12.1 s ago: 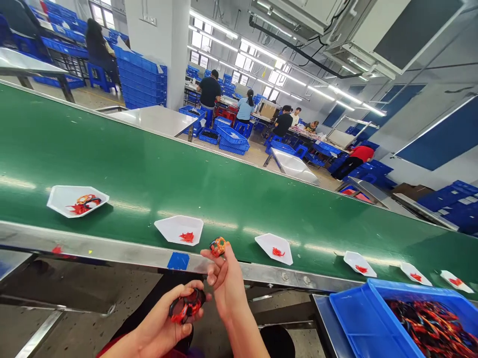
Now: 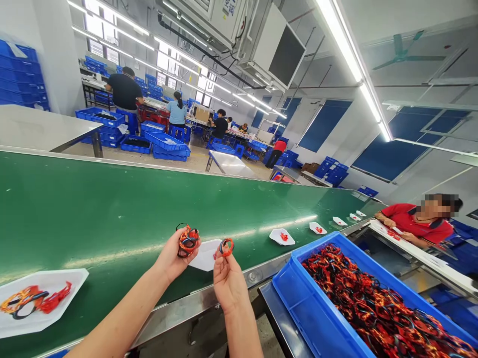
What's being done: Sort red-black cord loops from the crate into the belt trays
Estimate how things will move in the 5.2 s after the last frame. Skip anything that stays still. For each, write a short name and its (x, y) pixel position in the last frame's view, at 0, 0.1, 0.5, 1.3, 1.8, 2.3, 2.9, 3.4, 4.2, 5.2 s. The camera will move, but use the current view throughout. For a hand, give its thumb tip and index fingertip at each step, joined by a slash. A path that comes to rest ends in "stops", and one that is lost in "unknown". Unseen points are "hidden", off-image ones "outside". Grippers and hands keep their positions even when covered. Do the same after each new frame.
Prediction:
bunch of red-black cord loops: (187, 241) (186, 240) (186, 240) (191, 246) (201, 256) (197, 253) (196, 254) (198, 255) (199, 258) (208, 267)
red-black cord loop: (226, 247) (219, 248) (139, 277) (139, 277) (139, 277) (139, 277) (139, 277) (139, 277) hidden hidden
red-black cord loop: hidden hidden hidden hidden (218, 237) (217, 237) (216, 244) (219, 245) (219, 245) (224, 247)
left hand: (190, 229)/(196, 232) (187, 227)/(194, 231) (185, 226)/(190, 230) (194, 232)/(197, 239) (210, 236)/(211, 247) (208, 239)/(206, 251) (207, 241)/(210, 245) (208, 242)/(213, 245) (211, 243)/(214, 249) (222, 253)/(220, 264)
right hand: (224, 247)/(225, 245) (224, 245)/(222, 243) (210, 247)/(206, 240) (201, 246)/(197, 245) (216, 247)/(212, 247) (217, 253)/(211, 249) (226, 247)/(223, 239) (226, 246)/(222, 243) (225, 249)/(221, 249) (229, 252)/(223, 254)

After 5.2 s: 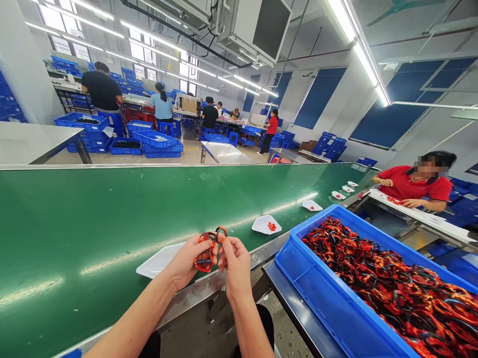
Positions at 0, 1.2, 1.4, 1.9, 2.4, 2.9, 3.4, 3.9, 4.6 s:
bunch of red-black cord loops: (205, 256) (187, 314) (187, 337) outside outside outside outside outside hidden
left hand: (217, 241)/(216, 251) (206, 287)/(204, 305) (207, 307)/(205, 323) outside outside outside outside outside unknown
right hand: (225, 239)/(220, 241) (216, 279)/(212, 280) (218, 294)/(213, 295) outside outside outside outside outside unknown

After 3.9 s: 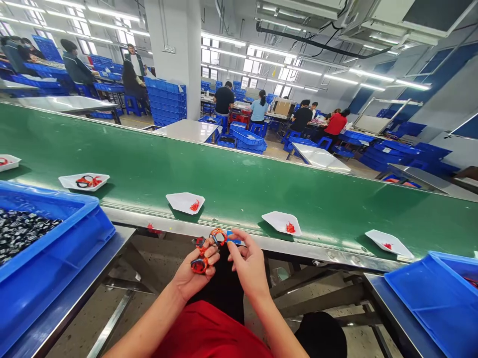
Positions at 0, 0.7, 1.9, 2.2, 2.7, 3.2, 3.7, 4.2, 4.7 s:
bunch of red-black cord loops: (199, 260) (171, 248) (201, 260) (196, 258) (196, 249) (211, 263) (217, 265) hidden hidden
red-black cord loop: (217, 237) (73, 195) stops
red-black cord loop: hidden hidden (247, 242) (236, 239) (186, 211) stops
red-black cord loop: hidden hidden hidden hidden hidden (219, 247) (229, 250) (287, 222) (276, 221)
red-black cord loop: hidden hidden hidden hidden hidden hidden hidden (220, 262) (233, 260)
left hand: (209, 245)/(207, 247) (177, 232)/(183, 232) (208, 239)/(211, 240) (200, 237)/(203, 239) (193, 235)/(198, 238) (214, 242)/(221, 245) (223, 246)/(229, 249) (218, 241)/(225, 244) (224, 244)/(233, 246)
right hand: (229, 243)/(230, 232) (180, 205)/(179, 201) (241, 239)/(240, 237) (237, 237)/(236, 235) (220, 225)/(217, 220) (226, 248)/(226, 257) (236, 249)/(234, 256) (288, 224)/(287, 222) (238, 261)/(235, 269)

